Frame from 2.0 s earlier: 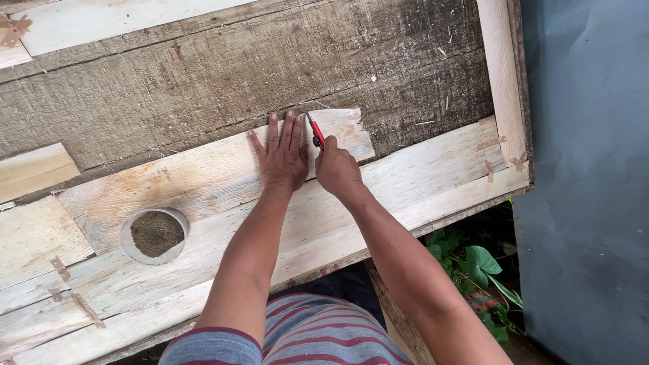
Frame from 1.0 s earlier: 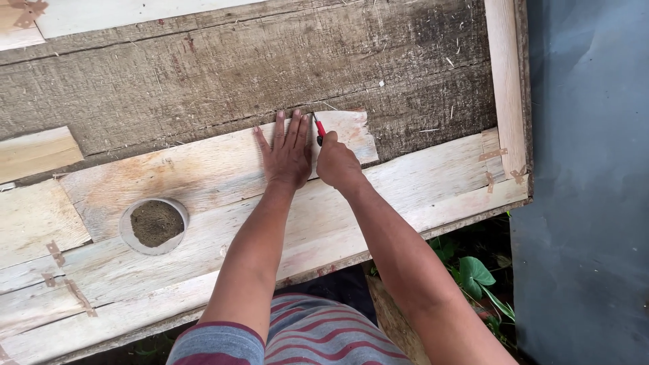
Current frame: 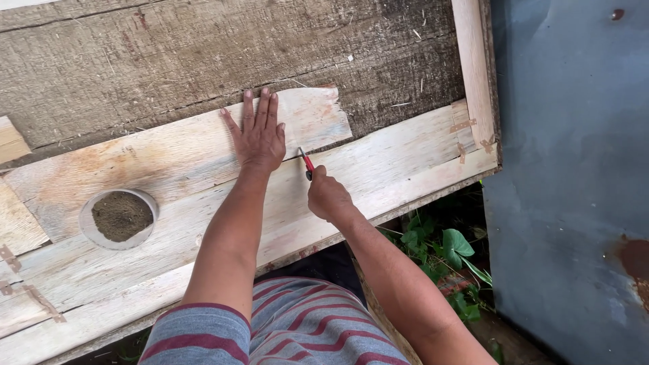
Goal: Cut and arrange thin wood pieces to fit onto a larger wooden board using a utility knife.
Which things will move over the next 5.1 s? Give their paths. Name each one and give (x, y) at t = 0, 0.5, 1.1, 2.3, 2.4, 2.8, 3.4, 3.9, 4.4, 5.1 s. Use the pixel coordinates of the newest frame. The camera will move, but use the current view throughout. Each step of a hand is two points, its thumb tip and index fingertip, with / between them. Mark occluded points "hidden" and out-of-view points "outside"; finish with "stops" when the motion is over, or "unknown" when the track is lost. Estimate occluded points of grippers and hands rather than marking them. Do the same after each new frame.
red utility knife: (308, 164) (309, 167) (304, 119) (280, 54) (279, 55) (280, 54) (316, 121) (294, 65) (282, 54) (293, 74)
long pale veneer strip with orange stain: (150, 167) (141, 166) (148, 142) (158, 134) stops
short ragged veneer piece: (316, 118) (312, 114) (307, 67) (311, 54) stops
left hand: (281, 125)/(273, 96) (277, 116)/(269, 89) (259, 54)/(261, 44) (267, 66)/(251, 35) stops
right hand: (316, 190)/(318, 184) (318, 189)/(320, 190) (307, 140)/(313, 140) (281, 73)/(292, 73) (280, 73)/(293, 71) (289, 78)/(296, 70) (323, 142)/(330, 129) (299, 84)/(308, 86) (289, 76)/(296, 73) (304, 101)/(308, 88)

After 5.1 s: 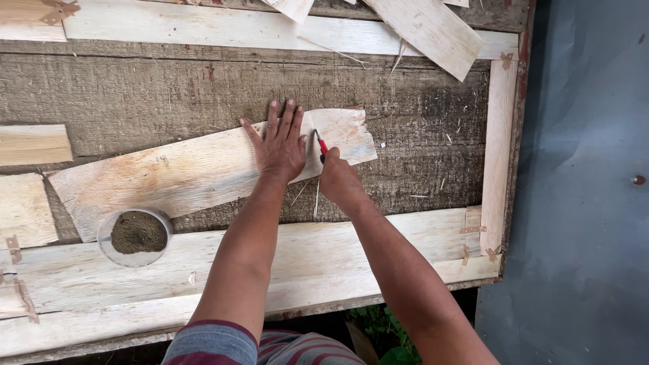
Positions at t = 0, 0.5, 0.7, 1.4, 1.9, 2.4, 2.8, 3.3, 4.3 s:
red utility knife: (322, 147) (330, 187) (331, 197) (317, 128) (318, 128) (323, 154) (329, 183) (366, 150) (390, 121)
right hand: (326, 174)/(333, 161) (335, 215)/(342, 195) (337, 222)/(343, 204) (314, 148)/(322, 148) (320, 150)/(326, 146) (328, 182)/(332, 172) (335, 208)/(341, 192) (353, 167)/(363, 169) (370, 136)/(373, 132)

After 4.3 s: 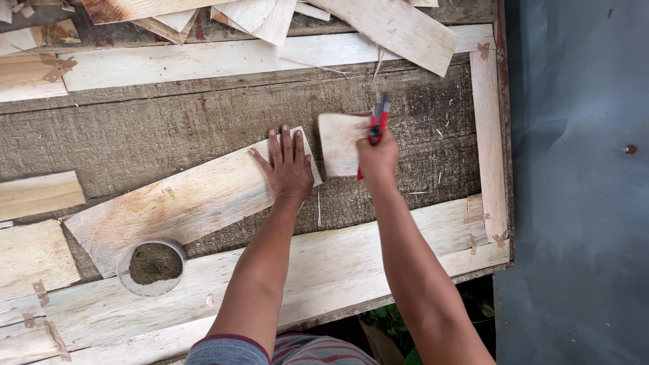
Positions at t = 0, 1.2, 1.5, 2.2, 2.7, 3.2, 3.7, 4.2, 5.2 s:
red utility knife: (377, 127) (342, 87) (336, 183) (320, 195) (297, 230) (317, 179) (323, 189) (325, 206) (318, 214)
long pale veneer strip with orange stain: (198, 200) (193, 194) (196, 208) (204, 201) (204, 201) (204, 202) (210, 206) (205, 219) (196, 226)
plastic cup with brown filling: (152, 267) (152, 267) (152, 267) (144, 278) (105, 353) (96, 364) stops
left hand: (308, 156)/(298, 132) (307, 152)/(297, 130) (262, 176)/(257, 156) (199, 261)/(198, 244) (165, 306)/(151, 305) (113, 276)/(93, 263) (78, 257)/(84, 244) (38, 259)/(70, 250) (10, 271)/(57, 259)
right hand: (360, 144)/(363, 139) (318, 89)/(332, 90) (318, 191)/(325, 188) (308, 214)/(324, 208) (284, 253)/(294, 243) (311, 198)/(321, 175) (314, 203)/(321, 200) (318, 220)/(325, 218) (309, 227)/(317, 226)

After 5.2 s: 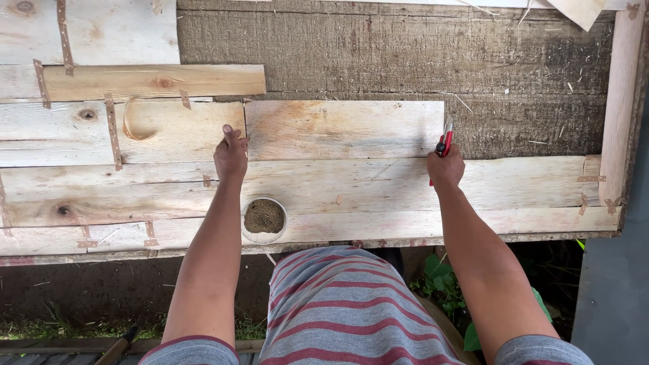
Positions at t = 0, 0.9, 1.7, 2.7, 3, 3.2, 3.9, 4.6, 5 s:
red utility knife: (444, 143) (448, 144) (448, 145) (447, 145) (448, 145) (448, 145) (392, 160) (352, 146) (373, 52)
left hand: (225, 126)/(241, 134) (222, 128)/(238, 134) (215, 131)/(235, 134) (224, 132)/(237, 134) (224, 133)/(237, 134) (227, 133)/(238, 134) (337, 201)/(335, 195) (334, 151)/(335, 152) (330, 82)/(331, 82)
right hand: (433, 154)/(439, 155) (432, 151)/(438, 153) (431, 151)/(438, 153) (431, 151)/(437, 153) (430, 151)/(437, 153) (430, 151)/(438, 153) (379, 176)/(389, 173) (330, 159)/(334, 150) (351, 56)/(355, 50)

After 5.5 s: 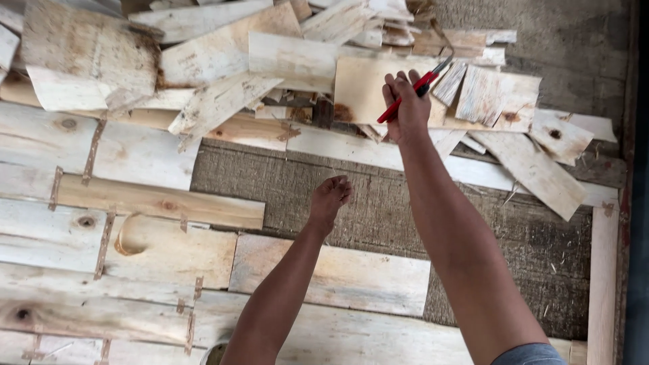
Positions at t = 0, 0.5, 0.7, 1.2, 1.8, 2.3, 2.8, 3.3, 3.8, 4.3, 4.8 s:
red utility knife: (418, 87) (336, 251) (306, 265) (275, 245) (277, 243) (279, 244) (253, 267) (250, 244) (244, 237) (251, 246) (256, 277)
left hand: (343, 180)/(347, 178) (263, 255)/(265, 247) (227, 270)/(227, 259) (229, 246)/(235, 232) (235, 230)/(236, 227) (198, 243)/(198, 238) (226, 287)/(237, 262) (225, 287)/(237, 263) (227, 286)/(238, 261) (213, 274)/(226, 259) (196, 303)/(197, 269)
right hand: (396, 81)/(410, 74) (318, 255)/(326, 245) (293, 273)/(297, 257) (260, 253)/(275, 244) (264, 251)/(280, 240) (264, 253)/(281, 242) (252, 275)/(261, 253) (248, 255)/(255, 233) (244, 248)/(248, 228) (250, 259)/(261, 235) (256, 288)/(267, 273)

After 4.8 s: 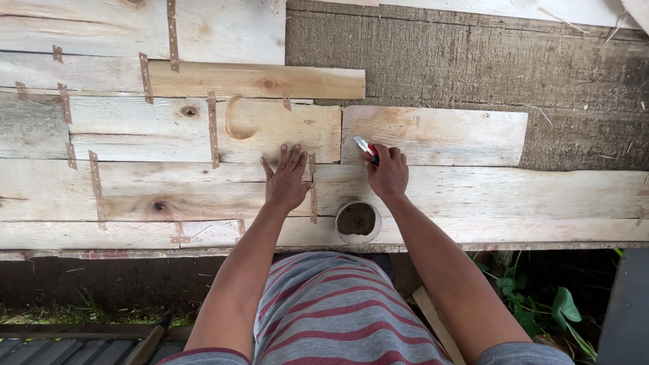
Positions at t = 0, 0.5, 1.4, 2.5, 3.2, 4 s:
red utility knife: (369, 151) (383, 162) stops
curled brown paper tape strip: (232, 123) (233, 122) (342, 171) (341, 161) (344, 158) (361, 213)
left hand: (313, 184)/(306, 153) (258, 142)/(240, 133) (341, 175)/(345, 178) (336, 160)/(347, 145) (346, 143)/(345, 141) (340, 209)/(336, 209)
right hand: (367, 163)/(376, 147) (341, 152)/(349, 134) (346, 162)/(345, 170) (344, 164)/(344, 173) (348, 161)/(347, 163) (382, 216)/(386, 210)

